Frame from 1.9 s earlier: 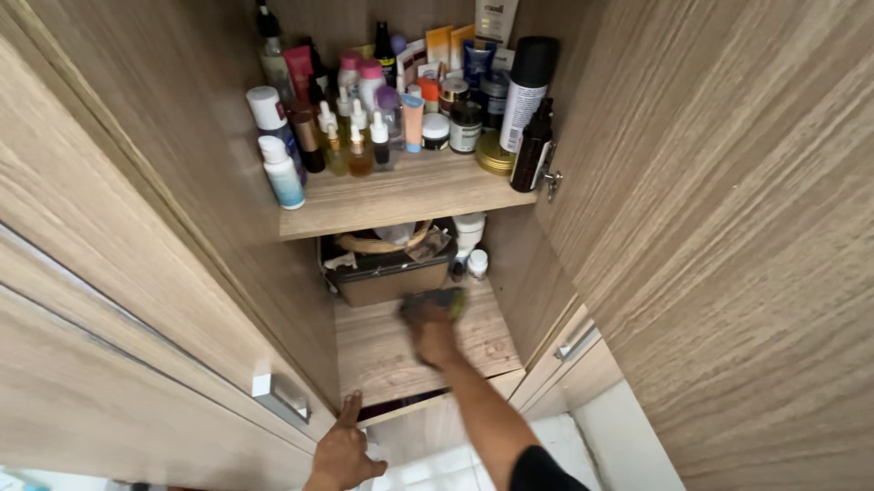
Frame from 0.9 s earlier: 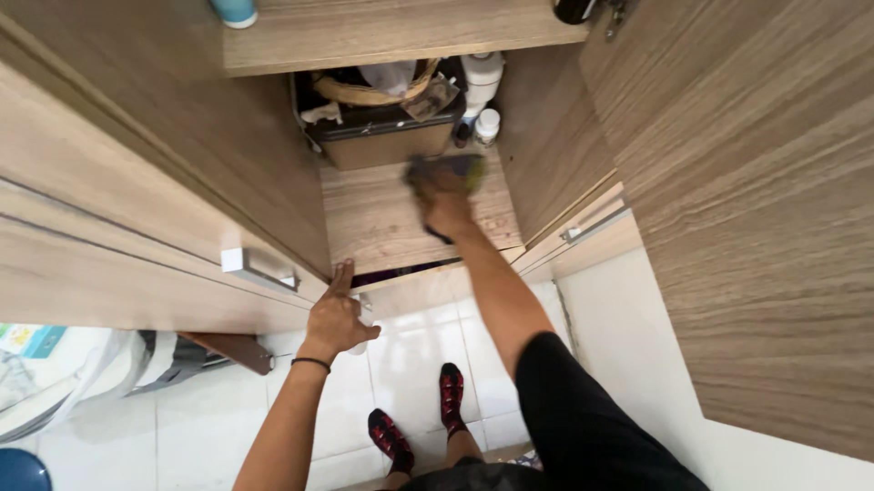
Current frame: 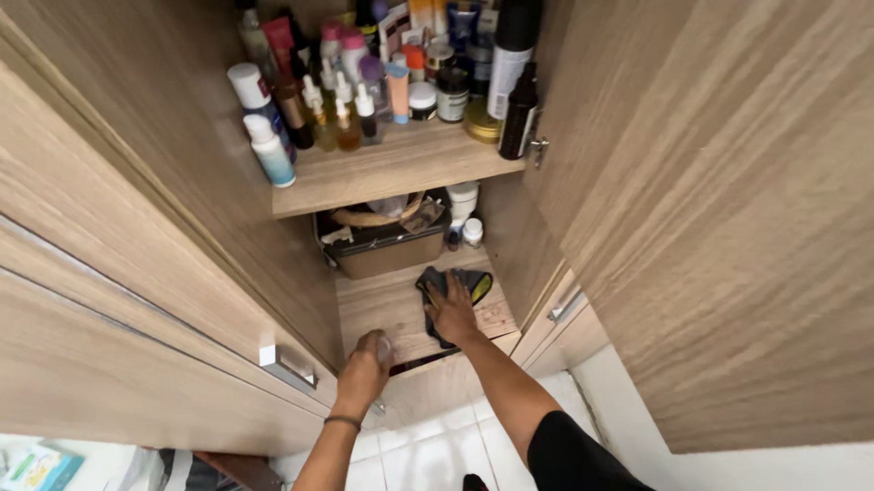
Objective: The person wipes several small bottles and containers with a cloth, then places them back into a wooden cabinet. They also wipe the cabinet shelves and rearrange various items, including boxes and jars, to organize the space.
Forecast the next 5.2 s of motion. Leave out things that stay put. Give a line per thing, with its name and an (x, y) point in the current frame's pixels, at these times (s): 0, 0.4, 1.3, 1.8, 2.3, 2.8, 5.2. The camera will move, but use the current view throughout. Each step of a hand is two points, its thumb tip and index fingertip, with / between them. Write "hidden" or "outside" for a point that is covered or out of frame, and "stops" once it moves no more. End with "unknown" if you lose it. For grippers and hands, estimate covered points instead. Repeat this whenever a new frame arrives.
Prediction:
dark gray and yellow cloth: (455, 293) (457, 343) stops
small clear plastic cup: (384, 349) (381, 352) (363, 371) stops
plastic bag of white cotton with red stripe: hidden hidden outside outside outside (415, 142) (411, 313)
left hand: (393, 354)/(379, 332) (402, 325)/(373, 302) outside outside outside (369, 191)/(337, 123) (330, 256)/(300, 212)
right hand: (427, 307)/(430, 282) (466, 343)/(464, 323) (447, 26)/outside outside outside (492, 174)/(512, 153) unknown

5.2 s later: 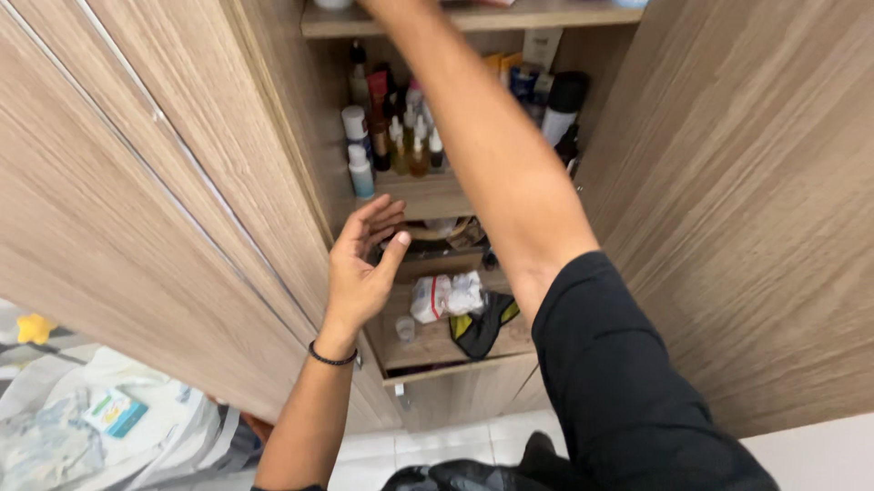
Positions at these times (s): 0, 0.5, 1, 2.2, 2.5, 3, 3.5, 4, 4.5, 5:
brown tube with white cap: hidden (468, 106) (458, 264) (401, 309) (407, 316) stops
flat white packet with yellow sticker: outside outside outside hidden hidden hidden outside (474, 94) (457, 291) (445, 330)
left hand: (405, 239)/(387, 202) (413, 201)/(379, 151) (450, 283)/(444, 259) (399, 327)/(390, 321) (436, 338)/(388, 320) (449, 211)/(396, 157) (427, 144)/(362, 73) (385, 162)/(378, 116) (411, 239)/(379, 204) (422, 262)/(393, 226)

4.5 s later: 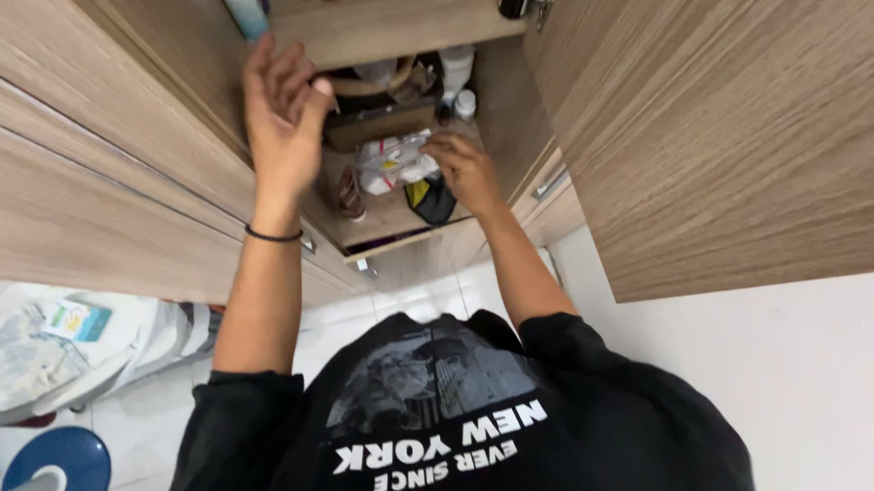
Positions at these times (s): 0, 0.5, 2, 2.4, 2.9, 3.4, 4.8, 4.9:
flat white packet with yellow sticker: (399, 155) (398, 199) stops
pink box with round yellow lid: hidden hidden hidden outside outside outside (478, 175) (476, 183)
left hand: (325, 90)/(267, 40) (349, 121)/(302, 73) outside outside outside outside (400, 203)/(385, 146) (395, 202)/(380, 147)
right hand: (437, 159)/(423, 150) (418, 214)/(407, 205) unknown

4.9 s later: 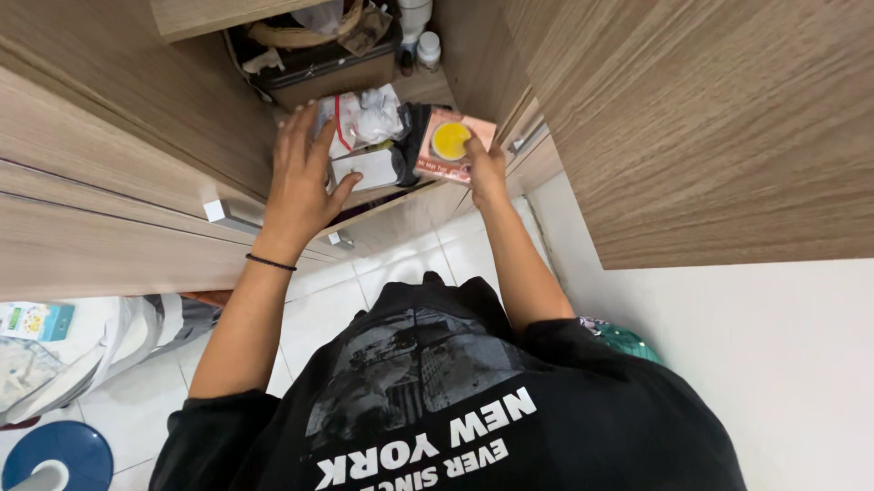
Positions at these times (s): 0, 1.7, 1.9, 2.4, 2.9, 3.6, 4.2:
pink box with round yellow lid: (453, 145) (434, 156) stops
left hand: (359, 177)/(332, 117) (204, 119)/(130, 60) (186, 145)/(118, 93) outside unknown

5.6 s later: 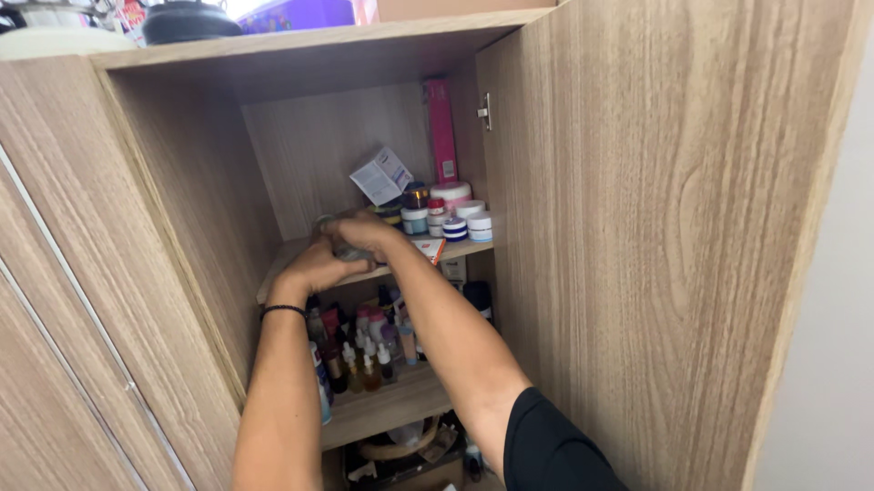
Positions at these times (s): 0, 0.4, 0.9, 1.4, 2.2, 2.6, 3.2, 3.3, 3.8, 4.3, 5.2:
dark bottle with gold cap and green-white label: (328, 226) (321, 218) (322, 202) (371, 390) outside outside outside outside outside stops
small translucent plastic bottle: (351, 252) (360, 255) (350, 269) (367, 487) outside outside outside outside outside outside outside
left hand: (370, 267)/(337, 230) (373, 269)/(356, 239) (336, 279)/(345, 242) (389, 480)/(381, 444) outside outside outside outside outside outside outside
right hand: (327, 227)/(328, 227) (325, 214)/(330, 209) (332, 201)/(330, 205) (375, 415)/(382, 380) outside outside outside outside outside outside outside

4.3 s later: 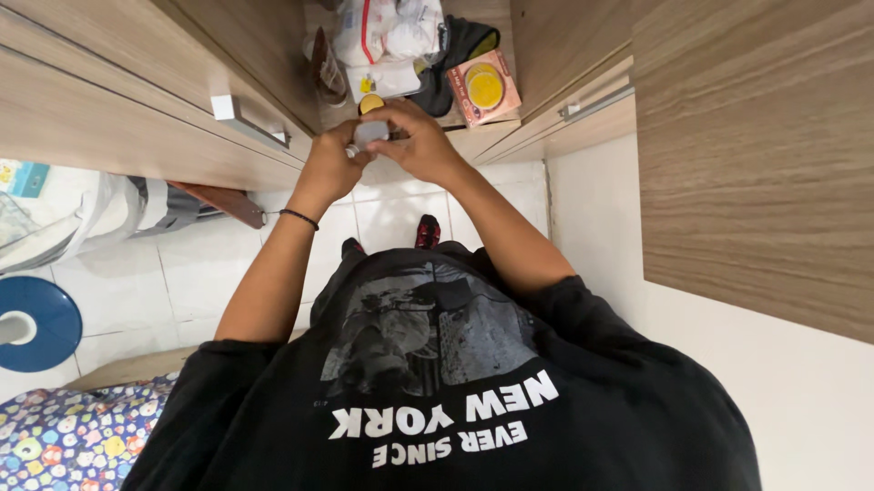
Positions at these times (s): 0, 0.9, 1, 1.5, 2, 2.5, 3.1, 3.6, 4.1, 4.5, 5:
small translucent plastic bottle: (370, 134) (419, 127) (420, 124) (421, 115) (410, 113) stops
small white tube: (351, 150) (348, 114) (350, 112) (354, 111) (355, 156) (357, 117) (363, 112) (363, 113) (335, 106) (346, 102) (352, 105)
left hand: (373, 154)/(363, 126) (356, 119)/(350, 105) (359, 117)/(349, 108) (363, 131)/(350, 118) (351, 141)/(356, 138) (346, 115)/(348, 106) (365, 123)/(355, 116) (362, 125)/(347, 126) (340, 111)/(333, 106) (344, 122)/(329, 110) (353, 145)/(329, 128)
right hand: (375, 149)/(372, 117) (444, 140)/(415, 106) (446, 146)/(417, 105) (418, 124)/(422, 105) (426, 132)/(439, 120) (458, 135)/(470, 115) (429, 137)/(446, 113) (377, 143)/(410, 131) (374, 139)/(383, 136) (369, 135)/(381, 128) (366, 143)/(391, 124)

